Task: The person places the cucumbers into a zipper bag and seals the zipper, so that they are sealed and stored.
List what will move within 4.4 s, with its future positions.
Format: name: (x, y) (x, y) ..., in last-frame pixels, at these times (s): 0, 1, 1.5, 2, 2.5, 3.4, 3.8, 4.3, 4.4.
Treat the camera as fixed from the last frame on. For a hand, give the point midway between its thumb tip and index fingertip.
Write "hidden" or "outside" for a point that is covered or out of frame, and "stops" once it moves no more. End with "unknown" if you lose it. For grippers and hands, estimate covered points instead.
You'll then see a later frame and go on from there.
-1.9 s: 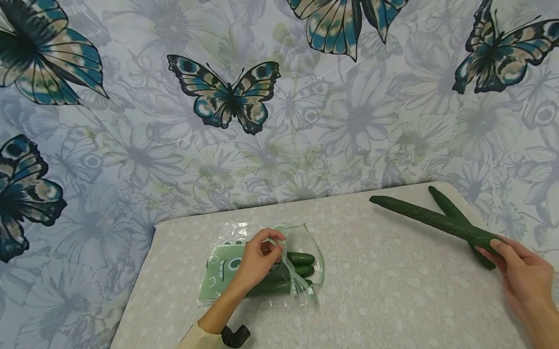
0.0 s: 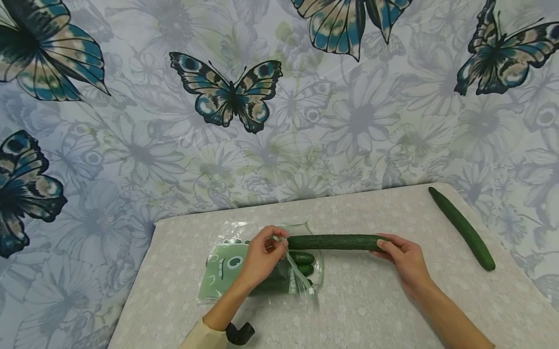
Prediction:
long green cucumber: (332, 242) (310, 242) (297, 238) (293, 236) (290, 238) (291, 245) stops
right hand: (369, 240) (342, 238) (317, 233) (299, 234) (286, 236) (297, 245) (335, 241) (450, 243) (468, 247)

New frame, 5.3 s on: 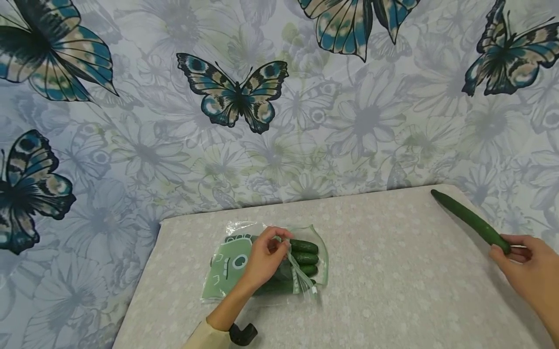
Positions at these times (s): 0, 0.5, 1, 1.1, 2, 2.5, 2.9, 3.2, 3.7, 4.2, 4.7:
long green cucumber: (472, 219) (458, 219) (417, 226) (407, 228) (333, 249) (306, 247) (301, 247) (297, 246) (297, 248) (308, 249) hidden
left hand: (283, 239) (282, 240) (283, 240) (283, 239) (284, 239) (286, 237) (286, 236) (285, 236) (284, 237) (299, 242) (305, 261)
right hand: (489, 244) (492, 236) (456, 241) (448, 242) (365, 250) (332, 247) (311, 246) (294, 245) (292, 249) (313, 237) (321, 237)

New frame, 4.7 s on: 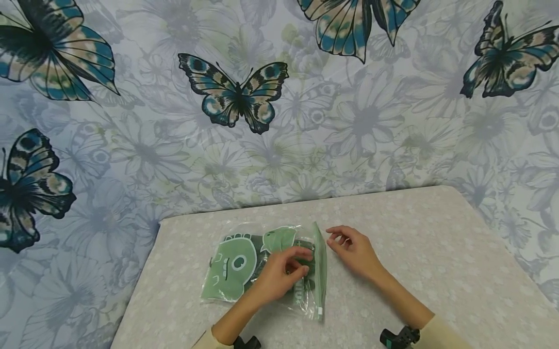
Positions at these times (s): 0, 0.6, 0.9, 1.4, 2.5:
left hand: (304, 261) (300, 313) (302, 311) (306, 309) unknown
right hand: (320, 237) (314, 296) (311, 311) (313, 307) unknown

